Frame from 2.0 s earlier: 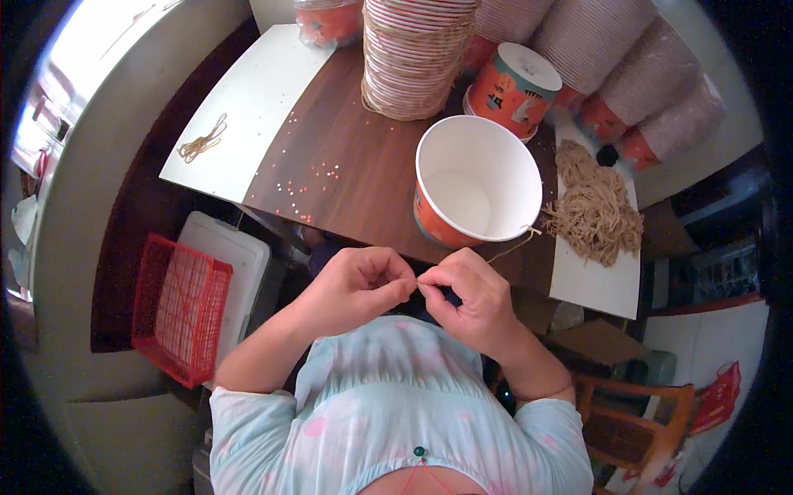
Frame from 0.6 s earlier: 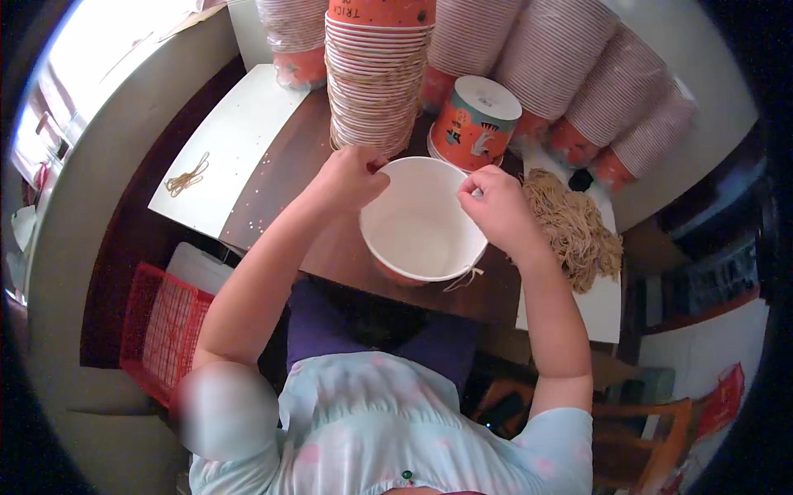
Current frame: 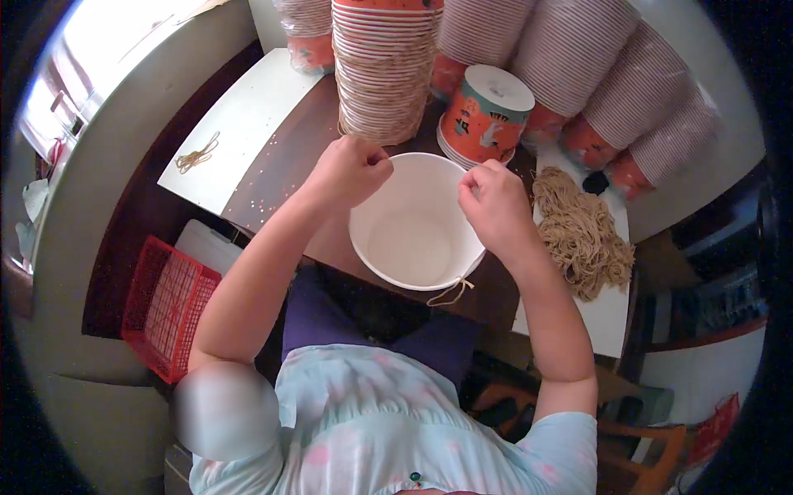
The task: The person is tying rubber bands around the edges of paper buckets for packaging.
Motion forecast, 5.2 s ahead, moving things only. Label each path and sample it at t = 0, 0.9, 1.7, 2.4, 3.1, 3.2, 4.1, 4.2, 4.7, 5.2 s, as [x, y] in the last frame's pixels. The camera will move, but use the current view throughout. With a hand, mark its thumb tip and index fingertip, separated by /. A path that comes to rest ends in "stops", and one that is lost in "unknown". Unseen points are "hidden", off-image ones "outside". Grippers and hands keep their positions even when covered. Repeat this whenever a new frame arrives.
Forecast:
orange Halloween paper bucket: [418, 223] [420, 224] [419, 223] [421, 225] [427, 234] [427, 233] [427, 234] [426, 233] [434, 230] [437, 207]
piece of tan twine: [463, 282] [471, 278] [471, 275] [486, 264] [388, 184] [389, 184] [386, 185] [387, 185] [505, 207] [375, 238]
left hand: [385, 165]/[380, 167] [385, 167]/[381, 170] [391, 181]/[370, 170] [362, 171]/[357, 150] [368, 181]/[377, 181] [368, 180]/[377, 180] [371, 183]/[378, 178] [373, 185]/[382, 178] [380, 212]/[373, 213] [350, 239]/[360, 247]
right hand: [463, 186]/[468, 188] [463, 185]/[469, 187] [458, 185]/[464, 185] [453, 179]/[456, 177] [394, 187]/[400, 192] [394, 186]/[402, 192] [391, 185]/[395, 193] [390, 187]/[395, 194] [387, 209]/[393, 206] [429, 261]/[444, 244]

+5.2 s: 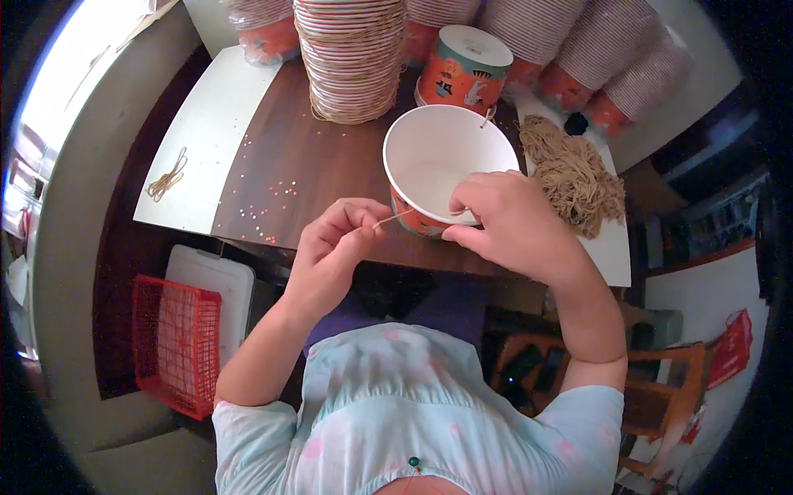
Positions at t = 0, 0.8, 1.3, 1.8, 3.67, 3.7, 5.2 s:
orange Halloween paper bucket: [446, 173] [430, 182] [438, 182] [412, 177] [358, 166] stops
piece of tan twine: [394, 218] [402, 210] [416, 201] [387, 237] [364, 232] [364, 233] [356, 227]
left hand: [369, 225]/[380, 231] [392, 219]/[395, 219] [389, 232]/[385, 220] [381, 246]/[377, 238] [362, 252]/[361, 245] [362, 253]/[362, 246] [363, 256]/[357, 250]
right hand: [451, 229]/[463, 209] [439, 193]/[442, 174] [427, 231]/[435, 227] [415, 258]/[415, 250] [384, 230]/[370, 234] [382, 230]/[368, 234] [374, 254]/[378, 238]

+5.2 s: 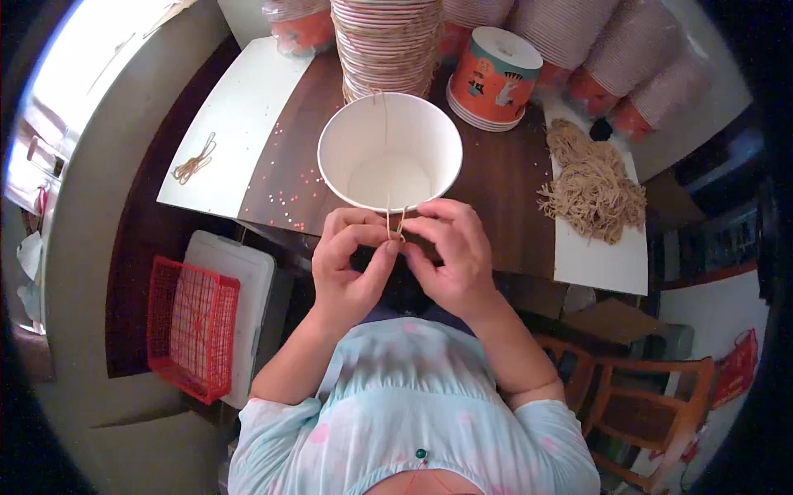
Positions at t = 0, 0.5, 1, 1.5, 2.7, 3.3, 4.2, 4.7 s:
orange Halloween paper bucket: [390, 155] [389, 153] [395, 146] [392, 148] outside outside stops
piece of tan twine: [390, 215] [390, 213] [383, 205] [382, 163] hidden hidden hidden hidden
orange Halloween paper bucket: [494, 75] [494, 75] [494, 75] [494, 75] [494, 75] [495, 76] [512, 61] [585, 50]
left hand: [395, 244]/[389, 238] [394, 259]/[386, 260] [372, 243]/[369, 248] [280, 193]/[306, 185] outside [469, 117]/[440, 76] [465, 107]/[448, 101] [457, 108]/[454, 106]
right hand: [406, 244]/[411, 227] [410, 223]/[413, 213] [416, 208]/[420, 169] [447, 104]/[437, 84] outside [512, 84]/[515, 72] [529, 53]/[534, 47] [638, 83]/[634, 83]

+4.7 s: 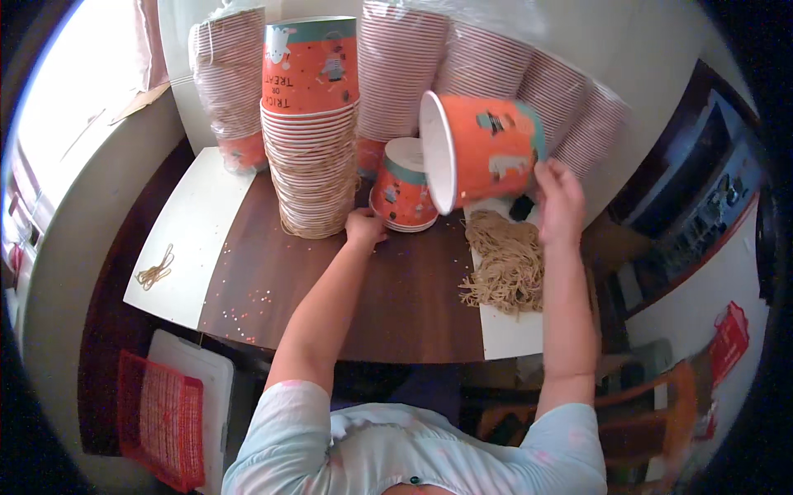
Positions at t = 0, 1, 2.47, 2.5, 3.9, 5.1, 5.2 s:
orange Halloween paper bucket: [483, 150] [373, 289] stops
piece of tan twine: hidden hidden [462, 193] [460, 196] [402, 304] [389, 330] [389, 331]
left hand: [383, 217]/[381, 215] [320, 270]/[322, 256] [420, 241]/[420, 215] [434, 243]/[434, 217] [386, 304]/[399, 321] [372, 329]/[382, 334] [374, 329]/[382, 337]
right hand: [538, 163]/[536, 163] [507, 257]/[506, 257] [496, 141]/[492, 151] [494, 141]/[490, 153] [417, 300]/[415, 294] [398, 334]/[398, 326] [396, 334]/[396, 327]

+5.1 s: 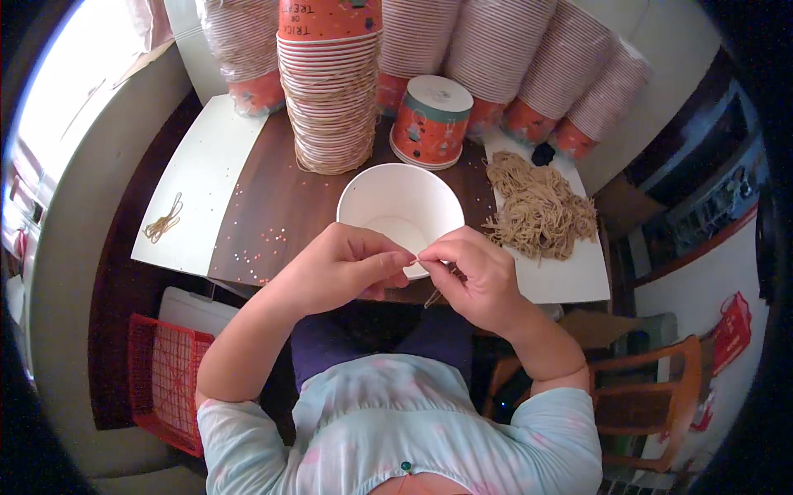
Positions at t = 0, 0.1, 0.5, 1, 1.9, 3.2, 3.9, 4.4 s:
piece of tan twine: [418, 260] [417, 262] [413, 285] [457, 272] [461, 268] [456, 196] [452, 194] [372, 209]
left hand: [400, 259]/[409, 266] [401, 259]/[409, 270] [403, 294]/[402, 287] [334, 185]/[341, 180] [345, 190]/[353, 187] [347, 210]/[352, 200] [349, 210]/[354, 200] [337, 212]/[343, 215]
right hand: [427, 266]/[428, 255] [424, 265]/[426, 256] [422, 289]/[424, 281] [378, 194]/[381, 196] [370, 193]/[371, 195] [373, 205]/[375, 207] [365, 205]/[368, 205] [387, 210]/[382, 193]

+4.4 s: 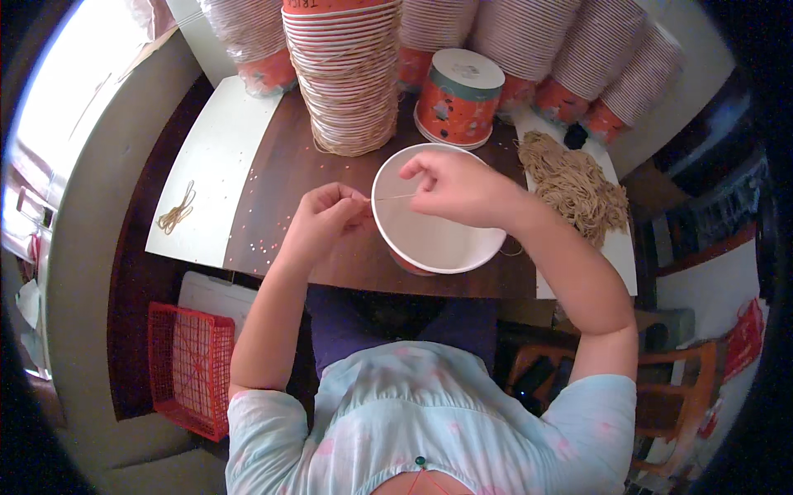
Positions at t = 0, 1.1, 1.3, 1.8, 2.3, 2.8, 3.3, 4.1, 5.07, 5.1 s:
orange Halloween paper bucket: [437, 215] [421, 190] [423, 189] [425, 187] [424, 190] [393, 184] [366, 186] [351, 188] stops
piece of tan twine: [396, 197] [407, 247] [403, 244] [404, 245] [399, 243] [390, 243] [378, 243] stops
left hand: [358, 200]/[365, 202] [404, 270]/[405, 265] [400, 271]/[398, 267] [395, 277]/[393, 261] [390, 254]/[392, 238] [387, 253]/[383, 249] [378, 252]/[378, 255] [380, 262]/[367, 251] [363, 255]/[363, 248] [362, 255]/[362, 248]
right hand: [413, 199]/[407, 179] [418, 272]/[424, 267] [405, 264]/[411, 262] [408, 260]/[408, 259] [405, 271]/[413, 267] [402, 244]/[405, 237] [387, 247]/[376, 244] [389, 241]/[380, 242] [389, 234]/[379, 233] [390, 234]/[380, 234]

